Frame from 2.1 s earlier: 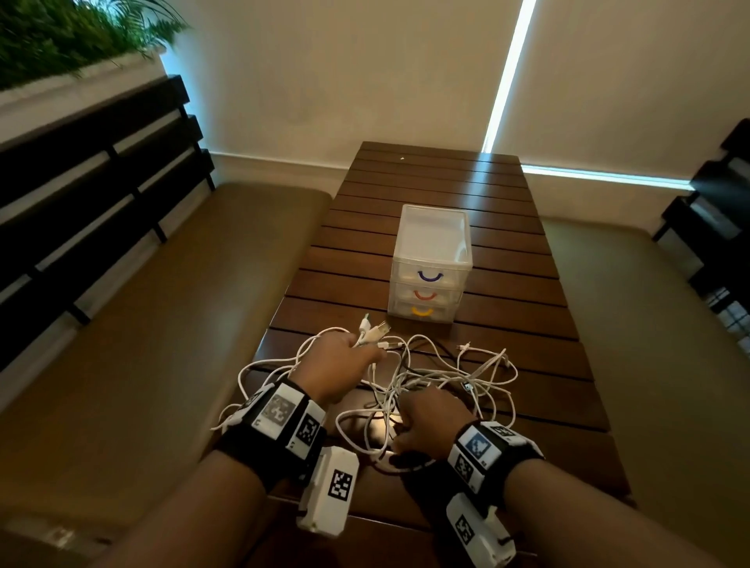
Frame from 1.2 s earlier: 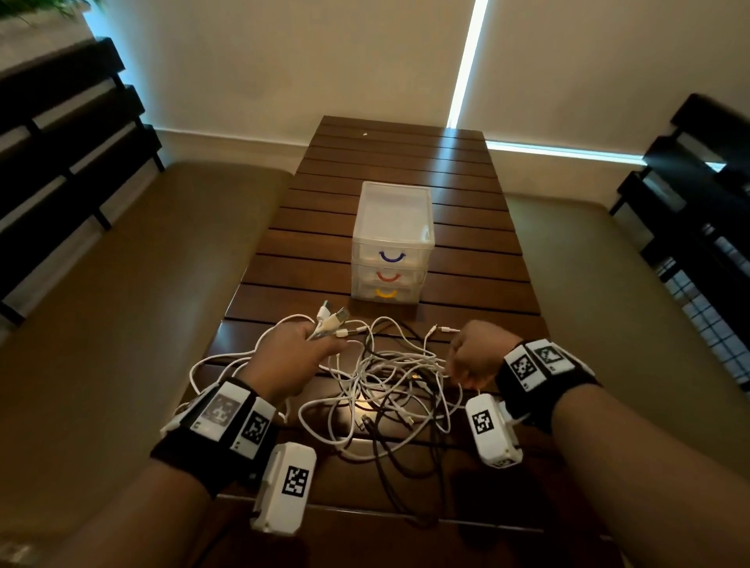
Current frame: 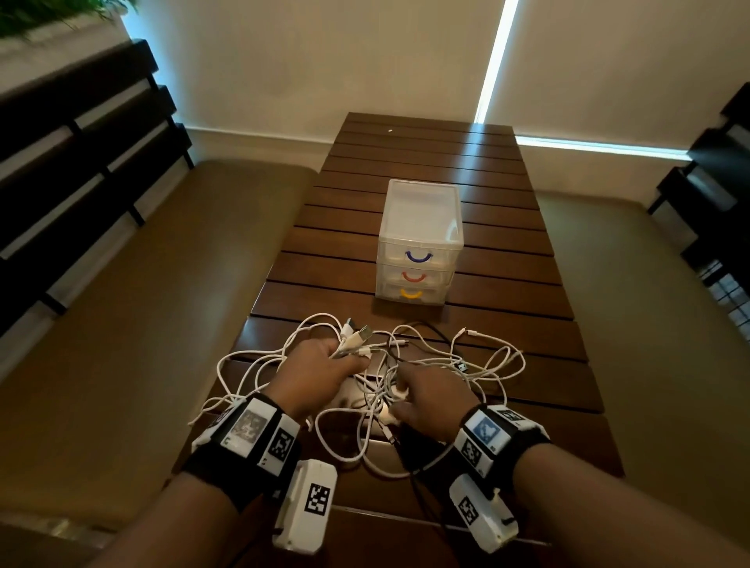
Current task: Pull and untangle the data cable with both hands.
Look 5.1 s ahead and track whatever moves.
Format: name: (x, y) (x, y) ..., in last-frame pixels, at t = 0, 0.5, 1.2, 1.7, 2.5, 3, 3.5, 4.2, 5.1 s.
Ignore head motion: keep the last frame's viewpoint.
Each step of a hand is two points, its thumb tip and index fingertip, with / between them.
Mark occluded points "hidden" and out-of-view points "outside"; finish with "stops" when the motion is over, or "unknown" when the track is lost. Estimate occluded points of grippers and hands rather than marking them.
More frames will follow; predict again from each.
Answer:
bunch of white cables with USB plugs: (349, 341) (352, 332) (382, 344) (359, 325) (275, 285) (280, 285) (261, 270) (330, 277) (304, 290)
tangle of white data cables: (381, 392) (384, 390) (410, 401) (399, 390) (399, 390) (399, 390) (399, 390) (402, 377) (399, 386)
black data cable: (412, 463) (407, 441) (396, 398) (378, 398) (408, 389) (324, 349) (381, 348) (375, 341) (364, 370)
left hand: (367, 356)/(364, 361) (373, 350)/(369, 353) (398, 379)/(395, 381) (393, 345)/(385, 360) (303, 287)/(306, 309) (298, 284)/(306, 304) (303, 273)/(285, 290) (341, 282)/(327, 286) (301, 306)/(300, 312)
right hand: (390, 407)/(399, 391) (400, 387)/(409, 396) (399, 352)/(406, 343) (387, 385)/(372, 364) (467, 318)/(472, 316) (327, 401)/(325, 374) (417, 328)/(414, 332) (404, 322)/(406, 325) (394, 318)/(403, 330)

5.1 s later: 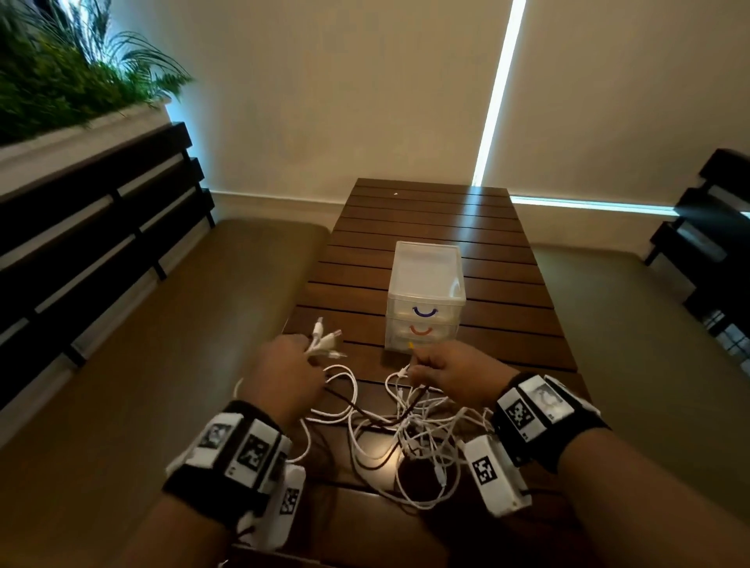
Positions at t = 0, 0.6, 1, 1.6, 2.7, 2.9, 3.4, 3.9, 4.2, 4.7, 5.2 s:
bunch of white cables with USB plugs: (322, 344) (335, 345) (369, 342) (386, 346) (361, 346) (346, 341) (345, 332) (385, 346) (359, 335) (348, 345) (364, 338)
tangle of white data cables: (412, 433) (412, 429) (402, 435) (409, 441) (397, 435) (411, 434) (411, 434) (411, 434) (411, 434) (406, 403) (408, 399)
black data cable: (381, 419) (390, 426) (360, 442) (388, 430) (373, 451) (395, 345) (368, 392) (395, 355) (376, 345) (357, 350) (367, 349)
left hand: (319, 360)/(319, 365) (347, 362)/(339, 374) (385, 364)/(387, 371) (400, 361)/(391, 370) (369, 366)/(370, 379) (350, 365)/(356, 374) (350, 349)/(352, 372) (392, 352)/(377, 387) (372, 338)/(367, 370) (364, 358)/(358, 378) (400, 358)/(389, 360)
right hand: (404, 370)/(412, 382) (431, 367)/(430, 370) (399, 369)/(402, 372) (402, 373)/(389, 366) (411, 379)/(411, 376) (421, 377)/(412, 369) (401, 377)/(393, 382) (405, 353)/(407, 353) (455, 341)/(460, 345) (453, 371)/(458, 376) (403, 385)/(404, 387)

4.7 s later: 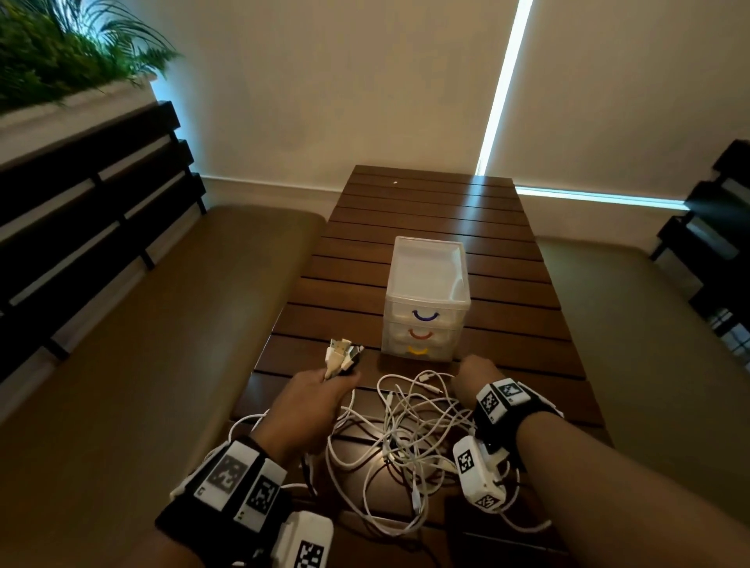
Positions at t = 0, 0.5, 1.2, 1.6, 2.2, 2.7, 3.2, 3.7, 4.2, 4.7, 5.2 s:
bunch of white cables with USB plugs: (340, 357) (357, 351) (310, 333) (323, 310) (321, 306) (334, 313) (387, 299) (365, 315) (363, 307) (354, 310) (303, 289)
tangle of white data cables: (404, 436) (409, 471) (386, 548) (426, 564) (424, 540) (418, 545) (446, 556) (451, 510) (445, 519) (443, 498) (451, 494)
black data cable: (349, 363) (360, 363) (359, 467) (345, 451) (359, 448) (373, 454) (395, 452) (395, 455) (378, 465) (393, 439) (373, 421)
left hand: (357, 372)/(351, 395) (398, 375)/(385, 376) (326, 332)/(330, 370) (331, 322)/(325, 343) (339, 325)/(330, 343) (355, 355)/(345, 356) (392, 334)/(388, 331) (352, 344)/(354, 350) (380, 336)/(378, 340) (349, 342)/(358, 348) (314, 311)/(312, 327)
right hand: (454, 380)/(459, 385) (401, 403)/(402, 405) (389, 442)/(391, 445) (417, 364)/(422, 369) (423, 372)/(425, 382) (400, 363)/(402, 362) (406, 378)/(405, 383) (420, 386)/(423, 389) (408, 372)/(413, 375) (412, 362)/(415, 367) (445, 370)/(444, 361)

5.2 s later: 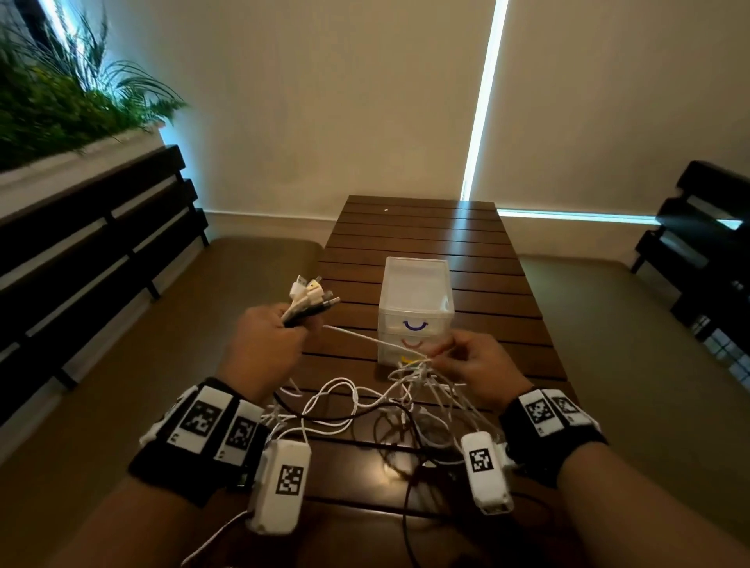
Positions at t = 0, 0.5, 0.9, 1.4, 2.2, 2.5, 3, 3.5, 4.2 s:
bunch of white cables with USB plugs: (306, 300) (345, 300) (335, 323) (374, 367) (349, 363) (365, 324) (349, 307) (368, 323) (353, 310)
tangle of white data cables: (410, 401) (399, 422) (397, 413) (411, 415) (407, 404) (408, 419) (397, 399) (393, 415) (381, 404)
black data cable: (369, 410) (387, 415) (375, 427) (382, 377) (379, 479) (394, 446) (382, 435) (383, 444) (388, 429)
left hand: (316, 318)/(315, 332) (350, 324)/(361, 320) (340, 347)/(344, 343) (396, 397)/(392, 394) (366, 382)/(366, 393) (404, 352)/(395, 341) (356, 334)/(364, 329) (378, 344)/(381, 348) (365, 334)/(369, 327)
right hand: (431, 368)/(430, 360) (398, 382)/(395, 383) (391, 365)/(390, 369) (405, 350)/(408, 354) (429, 352)/(438, 358) (417, 366)/(407, 368) (416, 396)/(411, 379) (407, 412)/(407, 373) (387, 366)/(390, 338)

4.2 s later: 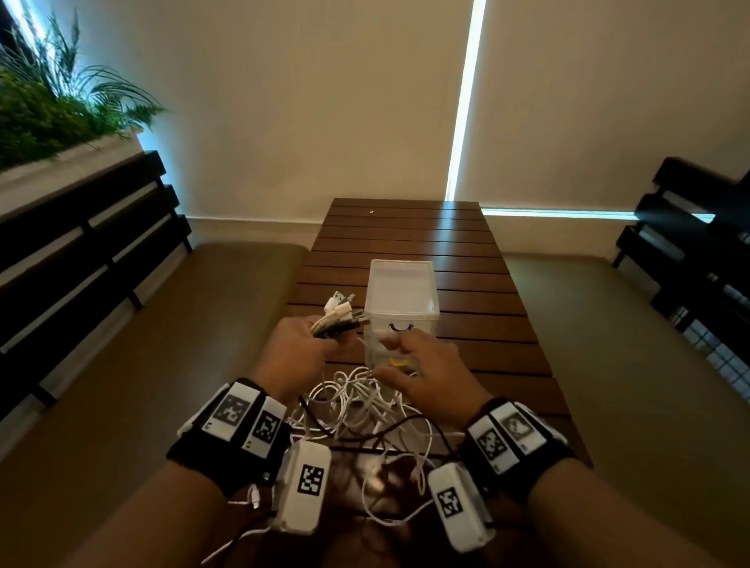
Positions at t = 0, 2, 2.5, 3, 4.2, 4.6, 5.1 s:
bunch of white cables with USB plugs: (336, 315) (233, 263) (230, 243) (227, 214) (345, 293) (323, 262) (272, 174)
tangle of white data cables: (366, 410) (358, 445) (350, 452) (343, 470) stops
black data cable: (375, 434) (308, 404) (303, 410) (296, 419) (345, 313) (349, 281) (356, 174)
left hand: (349, 338)/(354, 331) (254, 295)/(251, 299) unknown
right hand: (373, 370)/(376, 342) (425, 331)/(426, 328) (414, 340)/(413, 330) (321, 366)/(318, 306) (334, 346)/(320, 330) (356, 331)/(354, 317) (415, 305)/(411, 319)

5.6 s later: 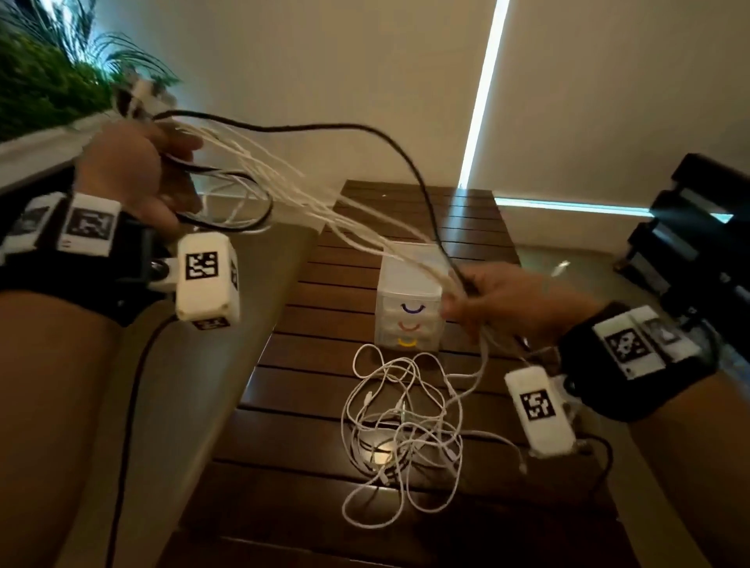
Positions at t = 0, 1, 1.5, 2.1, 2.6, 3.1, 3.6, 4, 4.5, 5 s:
bunch of white cables with USB plugs: (240, 158) (268, 160) (175, 158) (277, 323) (174, 282) (271, 342) (363, 355) (371, 341) (381, 335) (391, 321)
tangle of white data cables: (402, 431) (402, 431) (402, 431) (386, 397) (398, 423) (404, 422) (404, 423) (409, 419) (419, 417) (415, 403)
black data cable: (352, 126) (207, 94) outside (311, 372) (295, 342) (299, 373) (343, 434) (361, 429) (371, 426) (381, 422)
left hand: (193, 143)/(187, 148) (223, 198)/(206, 198) (147, 147)/(145, 182) (268, 339)/(255, 347) (177, 317)/(153, 314) (271, 362)/(250, 379) (372, 373)/(372, 388) (384, 352)/(369, 371) (394, 355)/(382, 363) (417, 336)/(399, 362)
right hand: (438, 311)/(447, 315) (466, 145)/(467, 157) (330, 213)/(323, 227) (351, 435)/(353, 438) (431, 432)/(434, 432) (435, 413)/(447, 409) (436, 441)/(424, 434) (436, 409)/(433, 410) (423, 379)/(424, 382) (403, 349)/(426, 333)

